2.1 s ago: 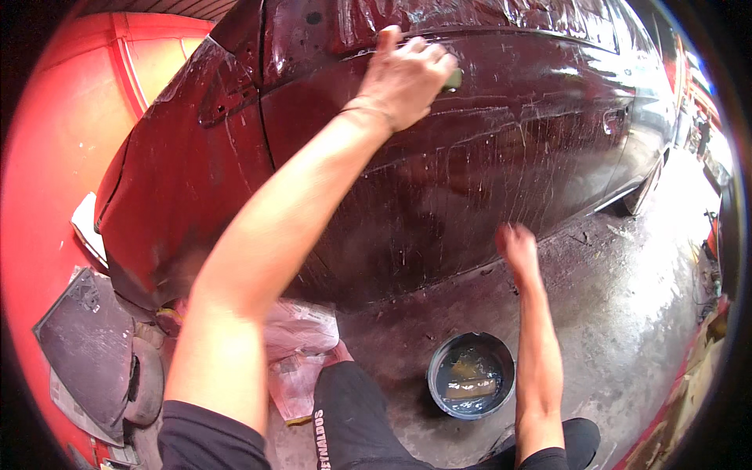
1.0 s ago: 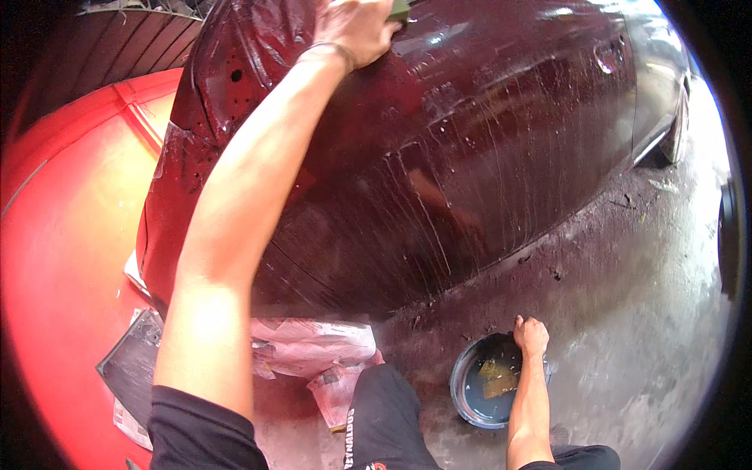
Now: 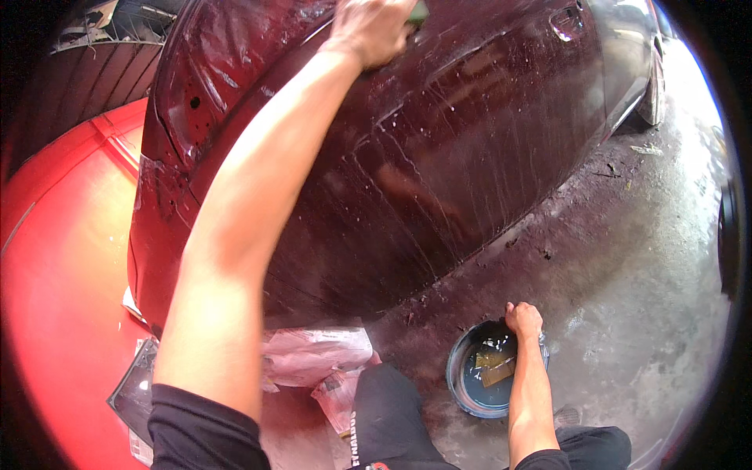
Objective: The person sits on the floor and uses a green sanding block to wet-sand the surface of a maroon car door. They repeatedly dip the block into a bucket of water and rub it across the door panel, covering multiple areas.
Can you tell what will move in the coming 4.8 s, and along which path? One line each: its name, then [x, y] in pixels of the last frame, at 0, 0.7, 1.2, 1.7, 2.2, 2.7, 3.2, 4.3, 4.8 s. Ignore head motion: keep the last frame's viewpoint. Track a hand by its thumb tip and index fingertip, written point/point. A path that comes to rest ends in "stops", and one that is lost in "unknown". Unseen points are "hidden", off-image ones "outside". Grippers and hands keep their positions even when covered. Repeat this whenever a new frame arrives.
green sanding block: [416, 14] [432, 18] [425, 59] [337, 121] [284, 200] [319, 180] [397, 124] [390, 138] [317, 196]
left hand: [410, 29]/[411, 16] [418, 34]/[427, 20] [398, 73]/[417, 53] [331, 130]/[337, 107] [278, 211]/[276, 191] [308, 189]/[314, 166] [374, 129]/[385, 117] [368, 147]/[375, 136] [305, 203]/[304, 194]

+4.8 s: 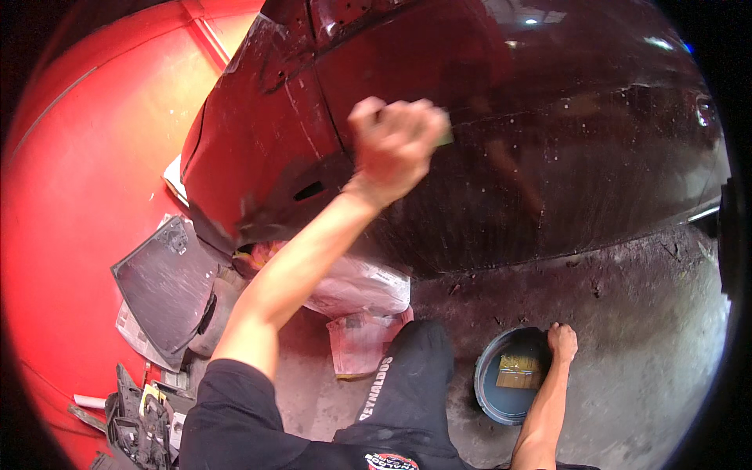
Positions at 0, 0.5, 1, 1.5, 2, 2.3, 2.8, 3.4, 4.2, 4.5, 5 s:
green sanding block: [442, 132] [352, 138] [324, 82] [316, 67] [402, 87] [399, 115] [328, 143] [436, 102] [567, 46] [486, 85] [504, 87]
left hand: [424, 132]/[431, 123] [352, 142]/[345, 122] [339, 78]/[313, 81] [336, 68]/[305, 70] [398, 102]/[387, 82] [389, 122]/[397, 103] [331, 148]/[333, 128] [420, 107]/[435, 87] [532, 45]/[553, 36] [475, 78]/[505, 69] [488, 81]/[518, 75]

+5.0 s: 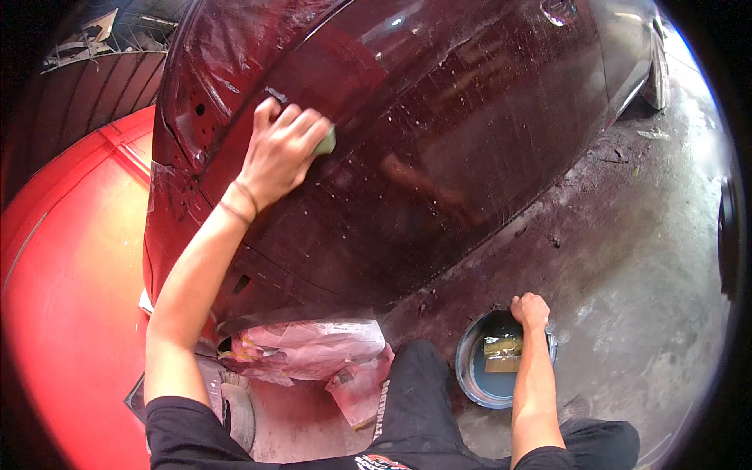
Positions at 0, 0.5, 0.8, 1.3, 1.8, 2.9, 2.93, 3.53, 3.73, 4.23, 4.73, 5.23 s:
green sanding block: [324, 141] [447, 98] [474, 299] [512, 331] [509, 341] [482, 319] [480, 320] [480, 320] [480, 316] [492, 313] [499, 312] [519, 336]
left hand: [313, 143]/[328, 125] [445, 117]/[435, 96] [479, 298]/[478, 286] [516, 332]/[514, 326] [500, 336]/[494, 321] [467, 305]/[477, 296] [466, 305]/[475, 296] [465, 307]/[474, 299] [463, 306]/[478, 300] [482, 304]/[491, 295] [488, 306]/[496, 297] [514, 329]/[525, 329]
right hand: [515, 298]/[525, 303] [514, 279]/[516, 279] [495, 295]/[481, 302] [501, 347]/[512, 335] [505, 353]/[528, 342] [473, 330]/[493, 318] [471, 330]/[490, 318] [472, 330]/[491, 311] [473, 327]/[492, 305] [485, 323]/[502, 299] [492, 322]/[510, 303] [508, 338]/[535, 330]

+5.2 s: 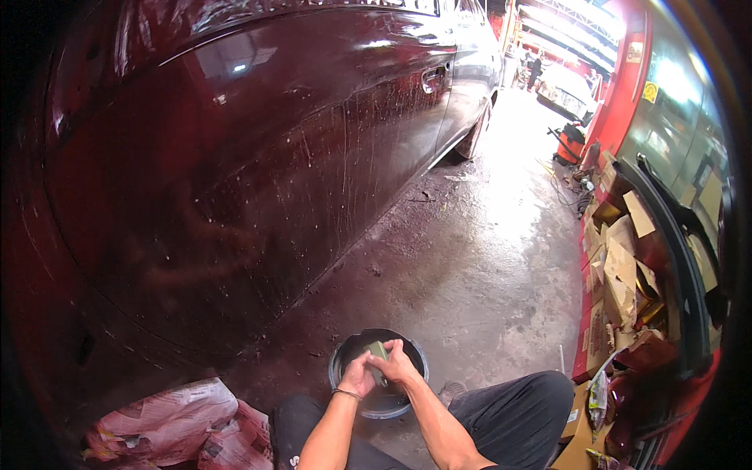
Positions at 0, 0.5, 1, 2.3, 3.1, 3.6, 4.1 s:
green sanding block: [377, 354] [382, 375] [344, 65] [338, 44] [328, 66] [311, 74] [355, 50]
left hand: [370, 349]/[380, 346] [355, 362]/[362, 370] [354, 5]/[366, 2] outside outside outside outside
right hand: [368, 357]/[388, 345] [371, 377]/[388, 378] [336, 53]/[350, 74] [326, 39]/[355, 49] [315, 59]/[341, 72] [299, 67]/[326, 77] [346, 42]/[369, 56]

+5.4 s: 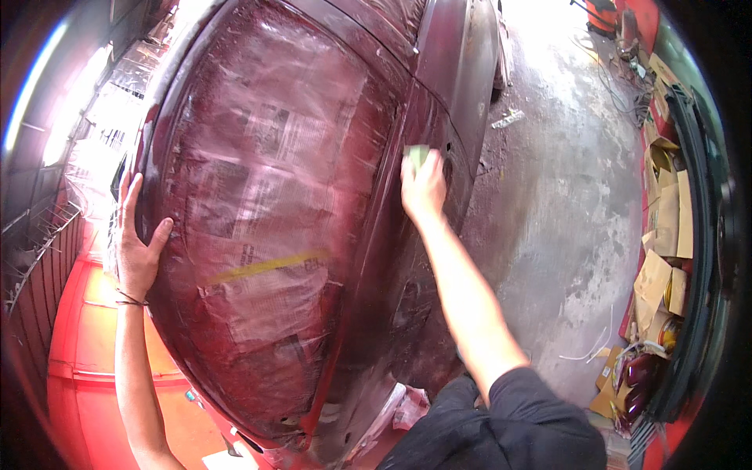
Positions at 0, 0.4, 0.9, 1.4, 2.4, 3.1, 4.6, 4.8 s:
green sanding block: [416, 159] [388, 253] [397, 276] [396, 293] [414, 236] [443, 131] [399, 197] [426, 136]
left hand: [164, 222]/[138, 176] [164, 228]/[138, 186] [165, 161]/[145, 118] [160, 159]/[142, 117] [155, 166]/[138, 123] [154, 161]/[138, 117] [167, 166]/[145, 122] [164, 161]/[142, 114]
right hand: [407, 160]/[426, 155] [380, 258]/[394, 244] [390, 278]/[401, 267] [388, 296]/[400, 284] [407, 232]/[421, 225] [436, 130]/[451, 138] [391, 202]/[404, 186] [416, 138]/[434, 134]

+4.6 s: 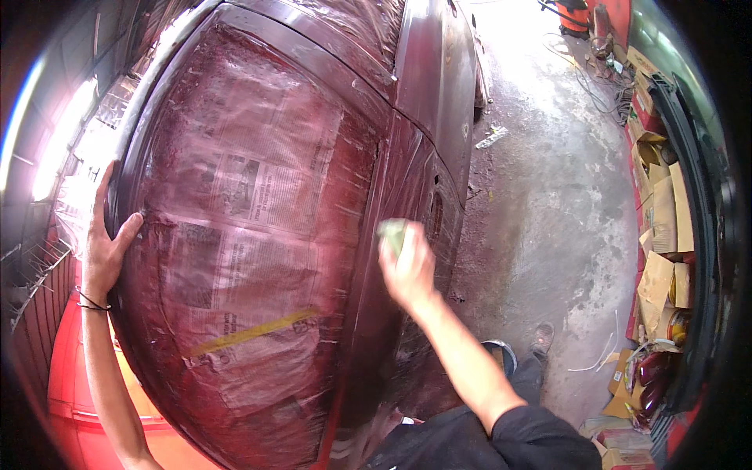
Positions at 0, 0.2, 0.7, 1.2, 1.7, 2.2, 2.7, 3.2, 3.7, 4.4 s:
green sanding block: [394, 235] [420, 164] [401, 177] [411, 160] [411, 163] [396, 247] [390, 276] [399, 287] [396, 283] [433, 170]
left hand: [135, 215]/[110, 164] [131, 211]/[106, 156] [135, 209]/[109, 154] [138, 204]/[112, 151] [140, 208]/[113, 154] [141, 208]/[115, 155] [145, 204]/[117, 155] [159, 189]/[123, 139] [149, 199]/[118, 148] [135, 193]/[112, 142]
right hand: [386, 241]/[399, 222] [410, 167]/[429, 161] [389, 182]/[412, 172] [398, 163]/[421, 161] [397, 165]/[419, 160] [387, 243]/[409, 226] [378, 279]/[399, 262] [385, 290]/[404, 273] [381, 287]/[396, 273] [423, 169]/[442, 169]

